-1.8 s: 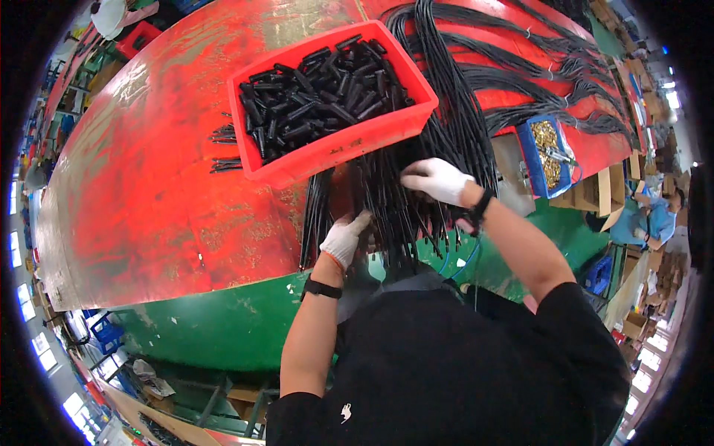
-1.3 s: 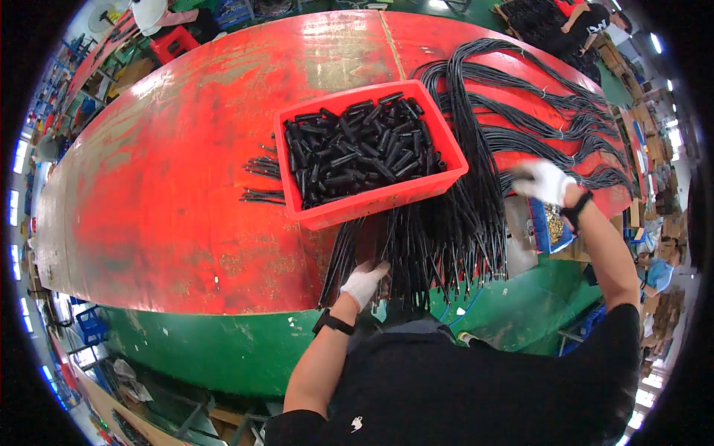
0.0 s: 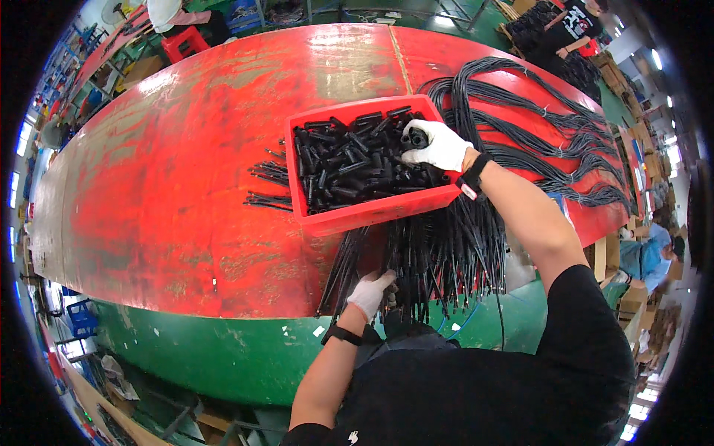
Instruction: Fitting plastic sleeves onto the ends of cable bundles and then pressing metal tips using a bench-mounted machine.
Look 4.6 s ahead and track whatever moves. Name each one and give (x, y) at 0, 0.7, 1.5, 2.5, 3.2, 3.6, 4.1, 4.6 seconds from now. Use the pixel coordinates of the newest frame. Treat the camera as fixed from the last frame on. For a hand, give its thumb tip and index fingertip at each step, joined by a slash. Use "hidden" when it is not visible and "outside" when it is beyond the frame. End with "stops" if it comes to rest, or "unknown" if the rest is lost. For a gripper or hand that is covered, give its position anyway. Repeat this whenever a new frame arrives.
handful of black plastic sleeves: (416, 138) (416, 266) (441, 273) (425, 268) (449, 319) (450, 321) (430, 268) (434, 268)
left hand: (393, 274)/(393, 276) (416, 275)/(411, 267) (413, 275)/(410, 270) (403, 269)/(412, 268) (420, 270)/(419, 270) (419, 270)/(418, 269) (417, 270)/(411, 273) (400, 269)/(398, 269)
right hand: (406, 158)/(406, 140) (412, 290)/(413, 277) (432, 272)/(422, 272) (412, 271)/(408, 266) (443, 333)/(441, 330) (443, 335)/(444, 334) (421, 280)/(419, 278) (424, 276)/(418, 271)

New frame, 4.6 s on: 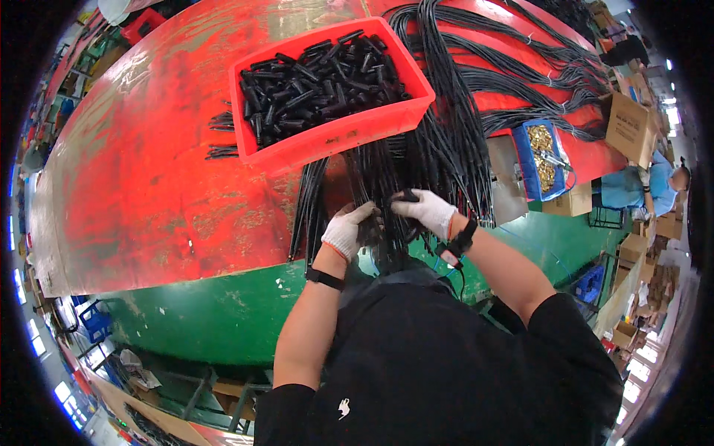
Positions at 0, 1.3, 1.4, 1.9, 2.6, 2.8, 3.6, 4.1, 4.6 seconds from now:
bunch of black cables: (373, 182) (370, 203) (371, 203) (369, 186) (369, 183) (370, 182) (374, 184) (368, 188) (379, 179)
handful of black plastic sleeves: (406, 198) (368, 179) (363, 178) (388, 170) (399, 226) (411, 243) (398, 224) (388, 175) (414, 221)
left hand: (368, 202)/(367, 202) (347, 200)/(350, 207) (347, 200)/(351, 206) (375, 200)/(378, 201) (362, 203)/(367, 200) (367, 200)/(368, 198) (373, 201)/(371, 201) (346, 201)/(352, 202) (377, 196)/(379, 199)
right hand: (395, 208)/(389, 203) (357, 195)/(372, 175) (352, 191)/(366, 169) (373, 171)/(380, 168) (391, 240)/(387, 230) (402, 257)/(395, 244) (385, 235)/(383, 232) (371, 177)/(368, 181) (398, 228)/(400, 224)

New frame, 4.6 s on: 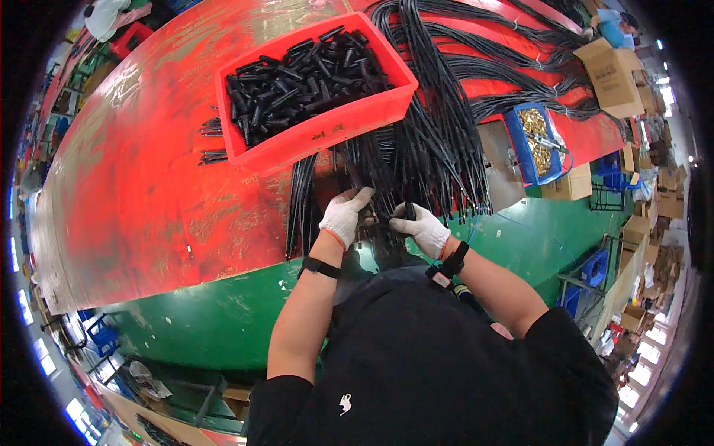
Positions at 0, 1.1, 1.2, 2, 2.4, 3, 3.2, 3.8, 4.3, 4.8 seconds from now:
bunch of black cables: (370, 173) (367, 203) (367, 202) (367, 188) stops
handful of black plastic sleeves: (408, 212) (359, 155) (364, 156) (451, 210) (440, 219) (372, 228) (357, 240) (361, 271) (364, 290) (346, 242)
left hand: (369, 190)/(372, 192) (323, 214)/(294, 203) (323, 215)/(291, 201) (295, 215)/(282, 196) (306, 218)/(286, 208) (318, 214)/(323, 210) (318, 220)/(328, 225) (326, 234)/(329, 231) (333, 230)/(335, 229) (331, 230)/(333, 226)
right hand: (392, 221)/(394, 216) (351, 163)/(364, 154) (353, 162)/(365, 154) (441, 213)/(446, 215) (430, 224)/(434, 222) (367, 234)/(364, 232) (349, 245)/(348, 243) (350, 281)/(353, 266) (355, 300)/(356, 283) (333, 247)/(338, 238)

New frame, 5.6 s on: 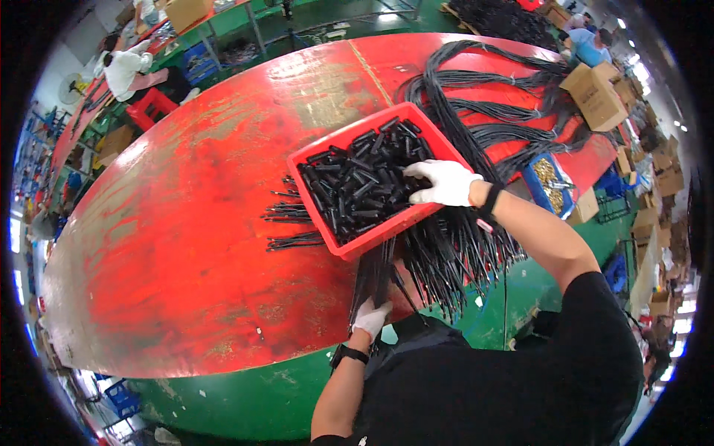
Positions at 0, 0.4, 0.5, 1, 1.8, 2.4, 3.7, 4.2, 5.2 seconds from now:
handful of black plastic sleeves: hidden hidden hidden (367, 197) (391, 139) (409, 293) (438, 334) (437, 353) (411, 266)
left hand: (392, 303)/(387, 303) (388, 303)/(381, 303) (388, 301)/(380, 301) (393, 302)/(379, 302) (392, 302)/(387, 305) (391, 291)/(394, 291) (402, 304)/(401, 301) (406, 301)/(407, 300) (390, 301)/(388, 302)
right hand: (412, 198)/(409, 171) (376, 219)/(357, 194) (386, 219)/(361, 205) (387, 209)/(365, 205) (385, 159)/(378, 146) (410, 311)/(404, 295) (428, 344)/(430, 342) (431, 367)/(432, 359) (399, 278)/(405, 268)

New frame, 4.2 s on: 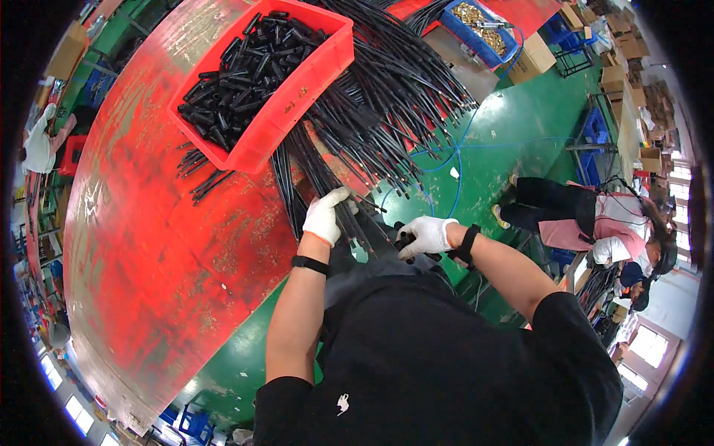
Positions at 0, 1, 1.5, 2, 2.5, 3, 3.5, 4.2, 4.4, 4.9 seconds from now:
handful of black plastic sleeves: (405, 240) (338, 151) (356, 199) (372, 205) (408, 233) (415, 241) (389, 211) (387, 216) (371, 200) (366, 191)
left hand: (344, 191)/(347, 189) (324, 197)/(327, 199) (343, 198)/(336, 192) (335, 202)/(338, 196) (347, 196)/(347, 195) (348, 195)/(347, 194) (352, 192)/(349, 192) (338, 194)/(341, 195) (337, 195)/(335, 191) (333, 199)/(339, 195)
right hand: (402, 258)/(404, 248) (326, 168)/(335, 156) (353, 217)/(352, 201) (368, 218)/(368, 206) (406, 250)/(404, 236) (413, 257)/(411, 246) (381, 223)/(386, 217) (363, 225)/(354, 223) (375, 219)/(351, 192) (350, 193)/(348, 187)

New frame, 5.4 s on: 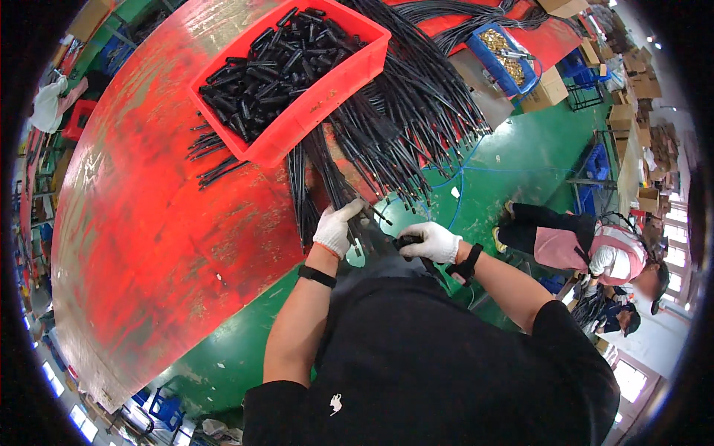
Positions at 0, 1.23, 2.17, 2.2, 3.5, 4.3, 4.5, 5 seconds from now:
handful of black plastic sleeves: (409, 242) (366, 182) (403, 248) (403, 248) (348, 207) (339, 208) (369, 200) (395, 235)
left hand: (359, 201)/(358, 200) (351, 203)/(352, 201) (354, 208)/(352, 204) (355, 208)/(352, 203) (331, 210)/(330, 206) (323, 206)/(331, 204) (337, 204)/(346, 203) (354, 202)/(352, 200)
right hand: (404, 252)/(398, 244) (349, 186)/(356, 183) (399, 261)/(394, 247) (399, 261)/(395, 247) (343, 216)/(350, 205) (336, 193)/(330, 199) (360, 202)/(362, 198) (393, 250)/(389, 231)

